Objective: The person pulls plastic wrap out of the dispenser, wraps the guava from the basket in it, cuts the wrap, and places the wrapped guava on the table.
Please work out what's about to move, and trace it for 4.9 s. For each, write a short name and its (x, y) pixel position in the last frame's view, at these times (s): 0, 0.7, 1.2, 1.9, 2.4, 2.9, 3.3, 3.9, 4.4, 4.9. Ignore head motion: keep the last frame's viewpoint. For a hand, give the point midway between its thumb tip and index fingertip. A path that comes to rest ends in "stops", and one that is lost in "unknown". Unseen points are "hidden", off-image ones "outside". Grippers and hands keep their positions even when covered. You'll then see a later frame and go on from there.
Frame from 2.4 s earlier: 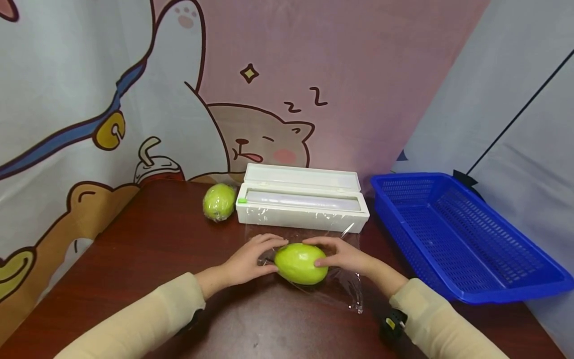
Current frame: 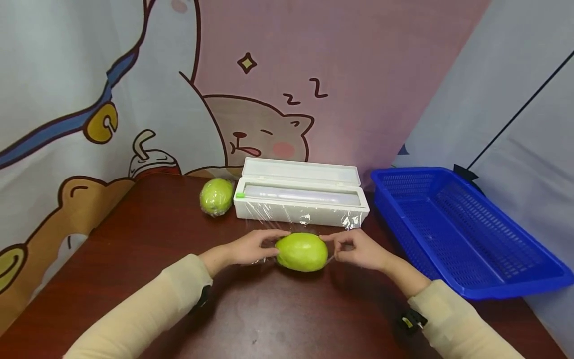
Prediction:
green guava: (301, 252) (305, 251) (305, 252) (303, 245) (302, 245) (301, 243) (303, 241) (303, 236) stops
left hand: (292, 242) (309, 248) (309, 250) (309, 241) (305, 237) (291, 256) (294, 250) (303, 235) stops
right hand: (344, 258) (344, 255) (344, 254) (335, 238) (313, 243) (313, 240) (314, 235) (318, 231) (325, 231) (321, 251)

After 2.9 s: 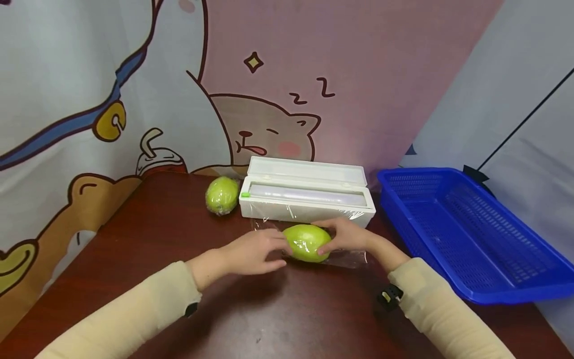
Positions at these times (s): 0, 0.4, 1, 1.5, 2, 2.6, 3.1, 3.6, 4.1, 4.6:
green guava: (306, 243) (309, 241) (309, 236) (310, 235) (310, 234) (309, 229) (308, 226) (309, 223) stops
clear plastic wrap sheet: (308, 240) (310, 239) (310, 236) (312, 235) (312, 234) (311, 229) (309, 226) (310, 223) stops
left hand: (296, 256) (299, 250) (309, 235) (309, 233) (309, 232) (309, 228) (309, 221) (304, 222) stops
right hand: (318, 241) (319, 236) (324, 231) (331, 232) (326, 252) (329, 241) (326, 227) (327, 223) stops

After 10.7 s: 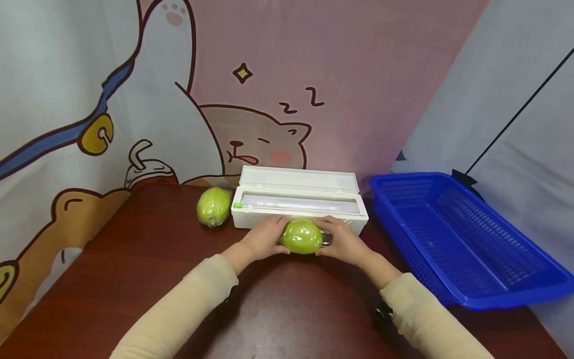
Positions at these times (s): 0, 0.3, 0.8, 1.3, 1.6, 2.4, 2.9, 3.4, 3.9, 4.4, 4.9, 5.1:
left hand: (299, 236) (299, 235) (298, 233) (298, 230) (298, 229) (298, 230) (299, 227) (299, 229) (299, 231) (264, 206) (254, 207) (254, 206)
right hand: (321, 238) (320, 237) (322, 237) (318, 236) (317, 238) (323, 238) (325, 240) (334, 226) (319, 239) stops

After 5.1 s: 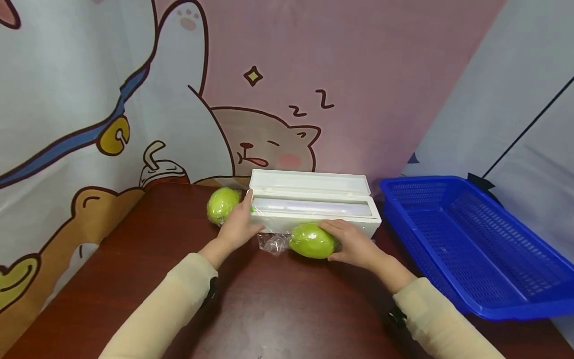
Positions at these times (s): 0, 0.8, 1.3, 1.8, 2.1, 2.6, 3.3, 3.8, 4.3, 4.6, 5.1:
right hand: (329, 243) (330, 245) (325, 239) (280, 208) (266, 207) (260, 209) (258, 213) (264, 214) (269, 214) stops

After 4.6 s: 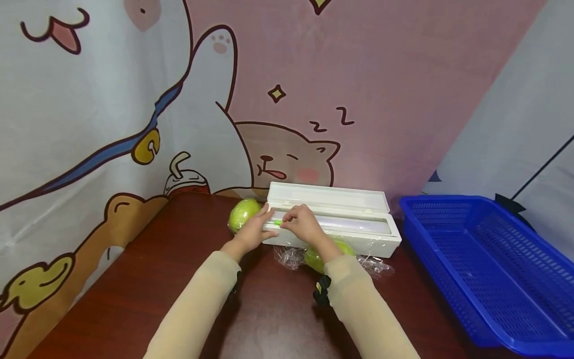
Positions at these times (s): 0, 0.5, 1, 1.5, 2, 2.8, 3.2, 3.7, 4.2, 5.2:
small green slide cutter: (277, 221) (279, 222) (282, 223) (287, 224) (288, 223) (291, 223) (310, 225) (323, 226) (325, 226) (335, 228)
right hand: (287, 225) (288, 225) (290, 225) (296, 225) (295, 225) (300, 226) (318, 228) (333, 230) (335, 229) (346, 230)

